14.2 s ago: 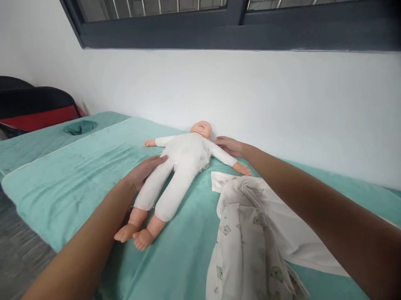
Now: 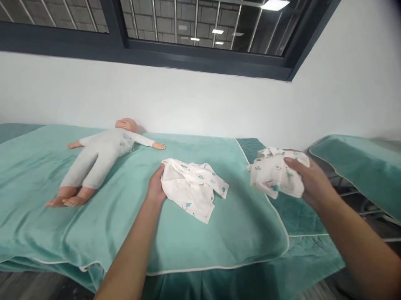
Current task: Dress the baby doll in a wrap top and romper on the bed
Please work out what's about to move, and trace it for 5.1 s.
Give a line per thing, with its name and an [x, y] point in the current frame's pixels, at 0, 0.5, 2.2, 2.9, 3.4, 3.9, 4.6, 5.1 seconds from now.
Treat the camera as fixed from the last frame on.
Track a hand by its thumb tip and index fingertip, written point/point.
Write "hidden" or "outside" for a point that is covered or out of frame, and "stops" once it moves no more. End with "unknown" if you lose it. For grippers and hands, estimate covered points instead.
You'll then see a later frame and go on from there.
white wrap top with teal print: [191, 187] [192, 189] [192, 189] [186, 182] [189, 175] stops
white romper with teal print: [277, 172] [264, 189] [272, 192] stops
left hand: [165, 164]/[171, 163] [173, 169]/[175, 168] unknown
right hand: [285, 160]/[283, 154] [271, 189]/[278, 179] [231, 160]/[225, 158] [199, 168]/[202, 156] [201, 158]/[206, 150] [197, 155]/[206, 151] [196, 164]/[201, 158] [201, 185]/[203, 190]

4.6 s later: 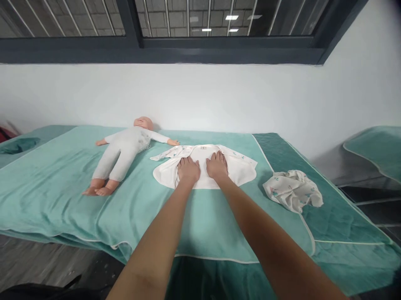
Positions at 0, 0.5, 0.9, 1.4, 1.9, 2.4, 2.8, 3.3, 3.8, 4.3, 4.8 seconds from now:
left hand: [197, 161]/[189, 157] [182, 173]/[184, 165] [159, 162]/[155, 156] [149, 152]/[148, 150] [158, 155]/[160, 153] [161, 157]/[162, 154] [162, 156]/[162, 155] [162, 155]/[162, 155] [171, 158]/[171, 156] [179, 152]/[180, 156] [171, 146]/[170, 148]
right hand: [209, 159]/[214, 154] [216, 180]/[217, 185] [210, 180]/[211, 184] [186, 164]/[191, 156] [206, 164]/[203, 160] [246, 158]/[252, 163] [241, 154]/[243, 150] [238, 150]/[237, 149] [224, 159]/[224, 151] stops

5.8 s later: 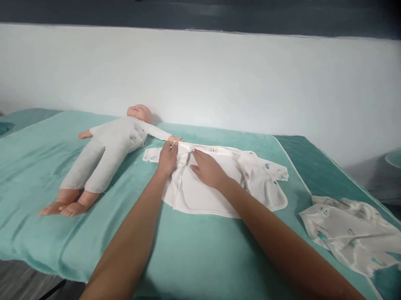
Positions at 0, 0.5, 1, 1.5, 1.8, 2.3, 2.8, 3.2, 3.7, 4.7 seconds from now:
baby doll with white cloth body: [115, 138] [115, 138] [115, 138] [115, 138] [115, 138] [115, 138] [115, 138] [115, 138] [115, 138] [159, 139]
left hand: [176, 143]/[177, 148] [177, 149]/[177, 145] [185, 158]/[188, 152] [194, 175]/[189, 162] [191, 175]/[192, 166] [190, 173]/[191, 164] [185, 173]/[180, 163] [176, 188]/[173, 175] unknown
right hand: [193, 166]/[191, 154] [194, 154]/[194, 149] [192, 159]/[192, 148] [241, 157]/[237, 152] [236, 166]/[232, 157] [235, 166]/[235, 155] [236, 173]/[239, 160] [243, 193]/[244, 175] [173, 158]/[180, 144] [170, 104]/[187, 98]

